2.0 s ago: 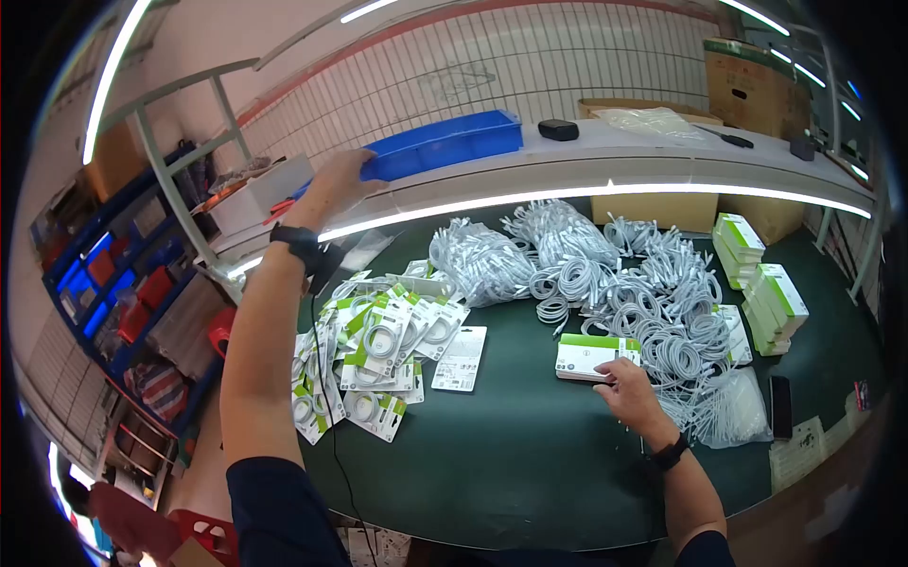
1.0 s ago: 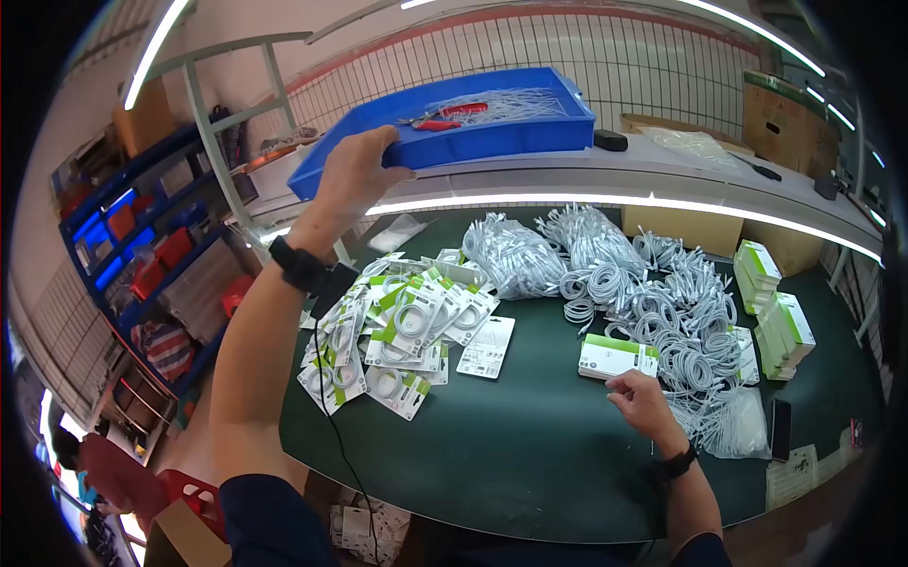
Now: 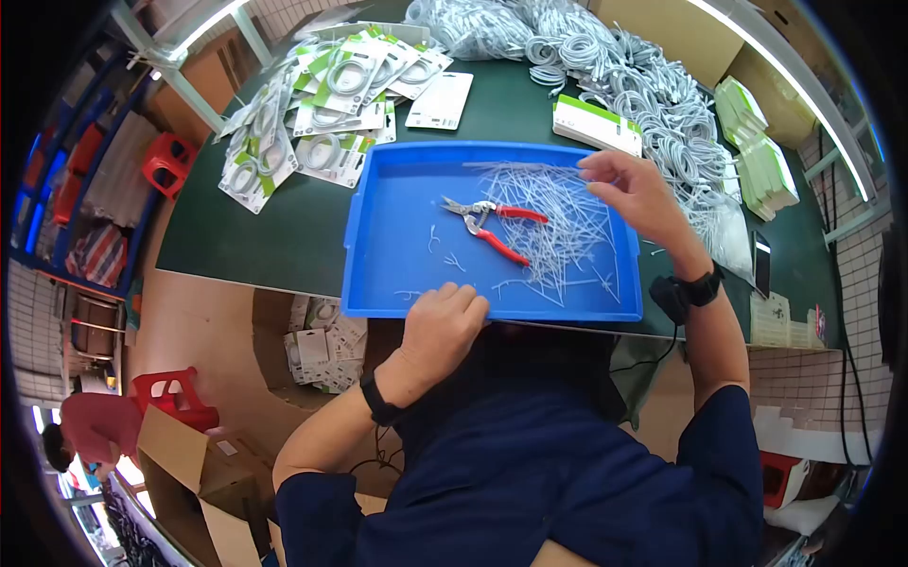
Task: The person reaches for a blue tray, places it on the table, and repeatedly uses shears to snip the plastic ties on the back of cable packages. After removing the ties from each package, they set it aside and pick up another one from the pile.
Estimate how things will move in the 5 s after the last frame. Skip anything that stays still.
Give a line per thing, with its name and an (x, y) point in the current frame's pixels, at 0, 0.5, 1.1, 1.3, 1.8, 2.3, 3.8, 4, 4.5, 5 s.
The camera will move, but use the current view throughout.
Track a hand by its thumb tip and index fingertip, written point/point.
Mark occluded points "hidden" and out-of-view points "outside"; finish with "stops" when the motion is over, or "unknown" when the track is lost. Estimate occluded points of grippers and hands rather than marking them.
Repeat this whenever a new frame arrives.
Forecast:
blue plastic tray: (492, 231) (473, 203) (466, 201) (466, 201) (494, 205) (470, 217) (475, 198) stops
red-handled shears: (490, 223) (477, 191) (514, 168) (532, 164) (522, 273) (501, 298) (539, 170) (530, 142) (514, 137) (532, 146)
green and white cable package: (331, 156) (331, 156) (331, 156) (331, 156) (336, 157) (301, 184) (302, 186) (302, 184) (267, 119) (431, 154)
left hand: (482, 325)/(474, 317) (499, 281)/(489, 278) (440, 288)/(430, 282) (331, 244)/(321, 233) (303, 180)/(326, 146) (276, 201)/(295, 172) (275, 200)/(296, 169) (273, 205)/(291, 168) (256, 132)/(255, 114) (407, 138)/(409, 131)
right hand: (591, 188)/(584, 167) (505, 224)/(497, 175) (542, 176)/(519, 146) (545, 183)/(535, 152) (543, 277)/(526, 255) (519, 293)/(509, 275) (531, 198)/(517, 160) (522, 171)/(505, 138) (511, 155)/(505, 134) (538, 178)/(535, 139)

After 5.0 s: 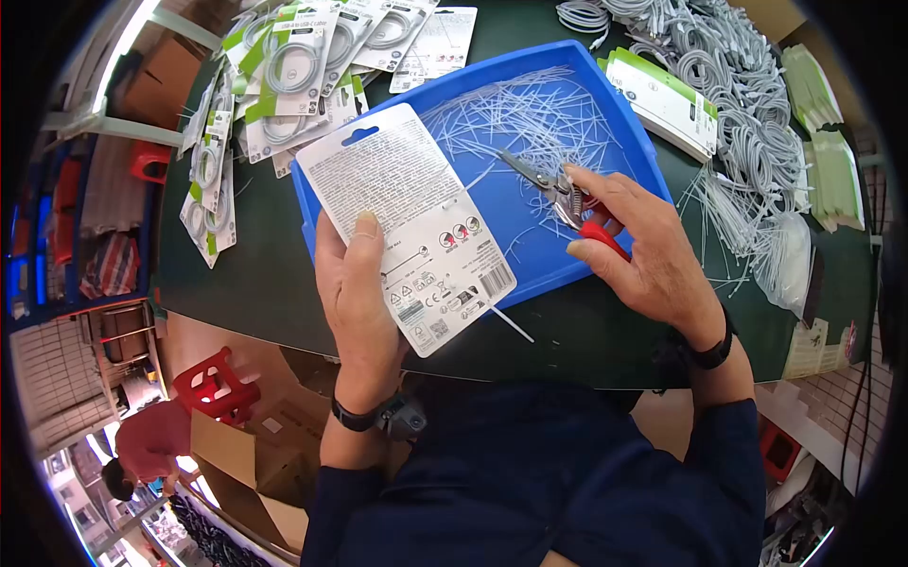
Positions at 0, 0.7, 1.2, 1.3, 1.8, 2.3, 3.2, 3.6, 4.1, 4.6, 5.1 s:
red-handled shears: (567, 201) (542, 233) (558, 238) (558, 239) (548, 264) (540, 266) (544, 273) (543, 277) (549, 306) (545, 281) (478, 327)
green and white cable package: (407, 227) (442, 218) (474, 214) (477, 215) (472, 220) (479, 218) (431, 219) (441, 219) (468, 225) (304, 301) (307, 308)
left hand: (363, 219)/(370, 182) (426, 217)/(417, 177) (463, 209)/(456, 174) (458, 208)/(453, 176) (440, 208)/(445, 181) (460, 210)/(463, 182) (368, 214)/(395, 175) (376, 213)/(401, 176) (420, 222)/(428, 192) (276, 209)/(324, 266) (282, 196)/(328, 271)
right hand: (573, 249)/(572, 174) (554, 273)/(558, 197) (563, 281)/(571, 213) (563, 281)/(571, 216) (563, 306)/(557, 238) (553, 305)/(550, 241) (566, 312)/(557, 241) (560, 321)/(555, 251) (557, 343)/(560, 280) (584, 326)/(554, 241) (531, 356)/(489, 292)

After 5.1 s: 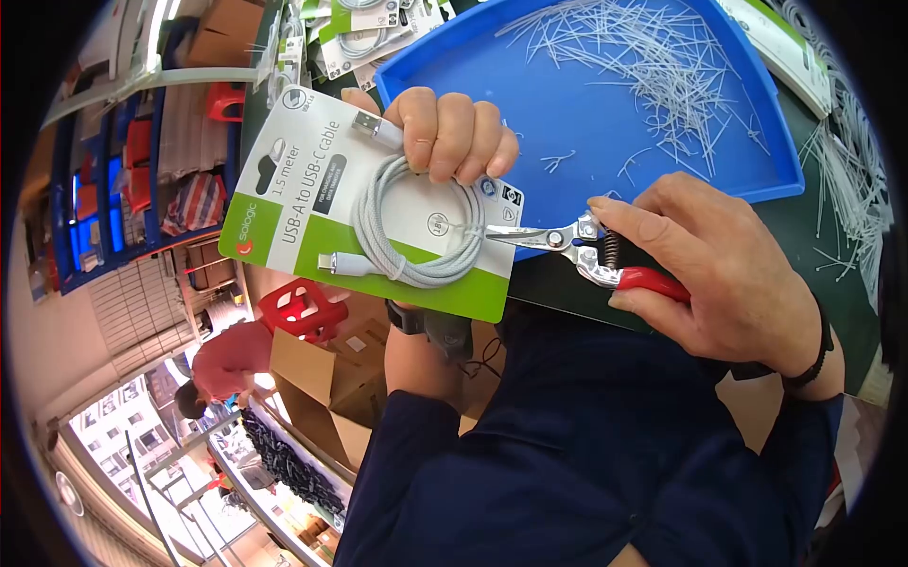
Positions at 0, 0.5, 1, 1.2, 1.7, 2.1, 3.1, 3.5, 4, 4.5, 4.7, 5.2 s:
red-handled shears: (585, 248) (602, 237) (632, 201) (632, 202) (727, 65) (729, 57) (693, 95) (694, 91) (673, 139) (672, 150) (680, 161) (665, 196)
green and white cable package: (372, 203) (388, 197) (510, 184) (519, 181) (350, 281) (358, 281) hidden hidden hidden hidden hidden hidden
green and white cable package: (366, 9) (366, 9) (366, 9) (366, 9) hidden hidden outside outside (529, 100) (554, 100) (576, 110) (599, 118)
left hand: (351, 91)/(405, 167) (366, 84)/(422, 157) (505, 106)/(561, 134) (524, 102)/(573, 127) (292, 195)/(359, 245) (295, 319)/(310, 299) outside outside (487, 102)/(484, 64) (534, 114)/(527, 66) (556, 117)/(554, 71) (550, 109)/(583, 89)
right hand: (640, 294)/(601, 206) (658, 277)/(617, 201) (596, 231)/(618, 176) (598, 228)/(616, 188) (669, 119)/(671, 91) (699, 86)/(680, 58) (683, 140)/(665, 74) (695, 146)/(677, 56) (680, 197)/(682, 93) (680, 200)/(690, 104) (684, 216)/(700, 124) (674, 251)/(678, 153)

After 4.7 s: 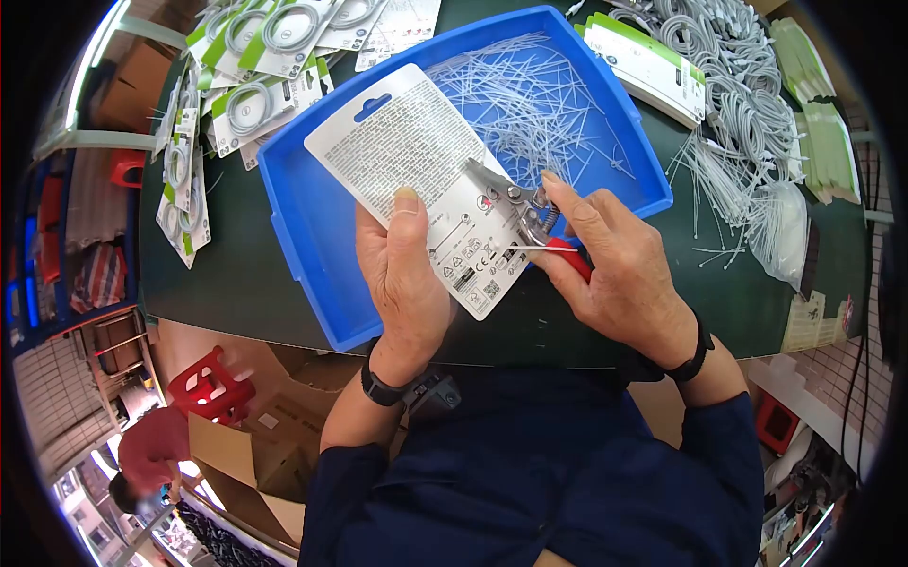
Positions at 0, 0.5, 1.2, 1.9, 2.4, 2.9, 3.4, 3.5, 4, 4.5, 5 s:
red-handled shears: (531, 213) (516, 249) (518, 247) (530, 259) (528, 263) (529, 281) (587, 187) (563, 179) (425, 279) (432, 296) (461, 260)
green and white cable package: (423, 187) (447, 188) (448, 188) (401, 190) (405, 188) (435, 197) (372, 202) (284, 142) (233, 270) (234, 292) (256, 296)
left hand: (404, 198)/(405, 149) (399, 190)/(435, 159) (405, 185)/(435, 156) (336, 192)/(377, 150) (337, 191)/(379, 158) (394, 186)/(414, 159) (341, 188)/(330, 156) (266, 176)/(275, 144) (196, 184)/(241, 234) (167, 195)/(245, 254) (168, 220)/(243, 247)
right hand: (541, 261)/(547, 174) (534, 295)/(524, 208) (538, 284)/(525, 208) (552, 298)/(534, 220) (545, 302)/(537, 228) (539, 321)/(543, 251) (593, 252)/(588, 140) (579, 245)/(568, 131) (475, 313)/(431, 244) (477, 326)/(432, 260) (474, 296)/(442, 226)

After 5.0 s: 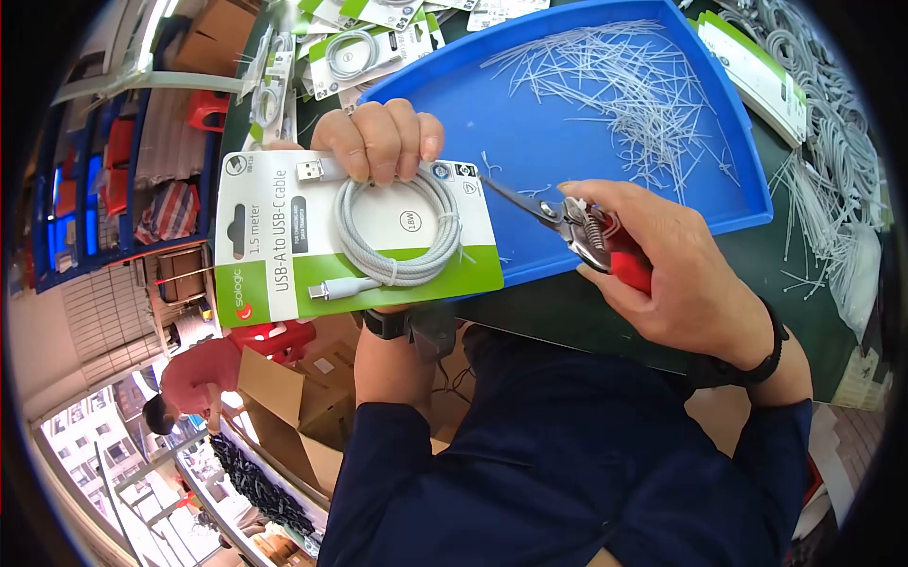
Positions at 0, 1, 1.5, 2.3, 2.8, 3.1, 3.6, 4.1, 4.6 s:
red-handled shears: (579, 231) (638, 176) (665, 153) (661, 159) (661, 155) (649, 162) (632, 161) (640, 201) (645, 198)
green and white cable package: (355, 234) (288, 301) (297, 250) hidden hidden hidden hidden hidden hidden
green and white cable package: (267, 106) (267, 106) (267, 106) (267, 106) (271, 101) (269, 78) (323, 106) (512, 149) (543, 151)
left hand: (265, 145)/(351, 180) (228, 274)/(273, 272) (233, 224)/(240, 226) (283, 278)/(278, 280) (286, 116)/(264, 108) (273, 94)/(255, 85) (264, 105)/(288, 76) (475, 150)/(465, 106) (528, 164)/(515, 118)
right hand: (583, 271)/(568, 192) (629, 201)/(638, 162) (643, 190)/(647, 143) (642, 196)/(637, 146) (641, 194)/(633, 129) (634, 202)/(620, 126) (638, 220)/(633, 119) (647, 257)/(662, 162) (651, 250)/(672, 168)

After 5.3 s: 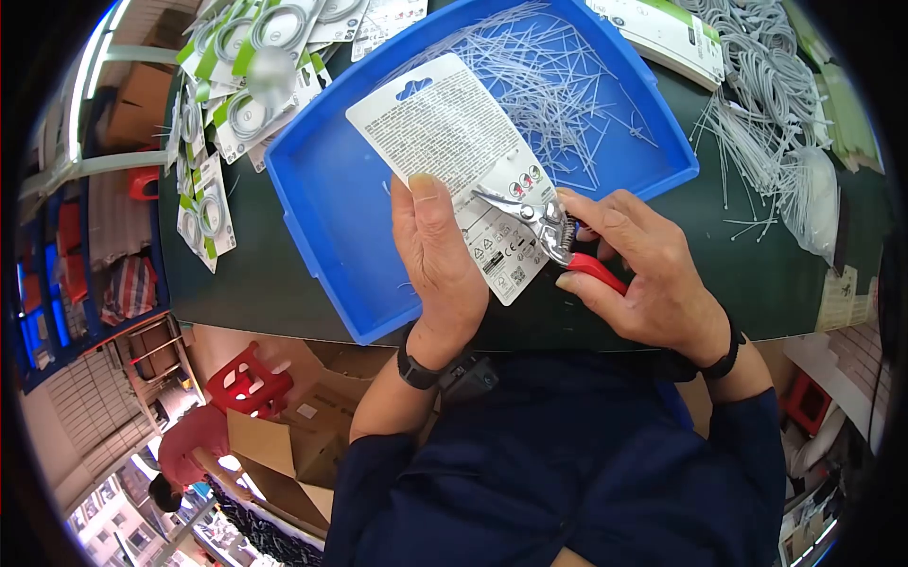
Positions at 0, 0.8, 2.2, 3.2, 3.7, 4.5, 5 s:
red-handled shears: (550, 231) (534, 239) (525, 237) (485, 270) (430, 319) (463, 253) (468, 242)
green and white cable package: (457, 173) (451, 174) (387, 178) (258, 305) (264, 310) (282, 288) (336, 263)
left hand: (412, 176)/(444, 143) (411, 174)/(431, 138) (332, 191)/(347, 155) (196, 249)/(236, 281) (193, 254)/(249, 289) (188, 262)/(251, 281) (257, 231)/(320, 251)
right hand: (567, 279)/(563, 196) (557, 281)/(550, 205) (550, 281)/(539, 205) (547, 303)/(481, 226) (482, 348)/(421, 290) (477, 287)/(436, 227) (453, 290)/(448, 240)

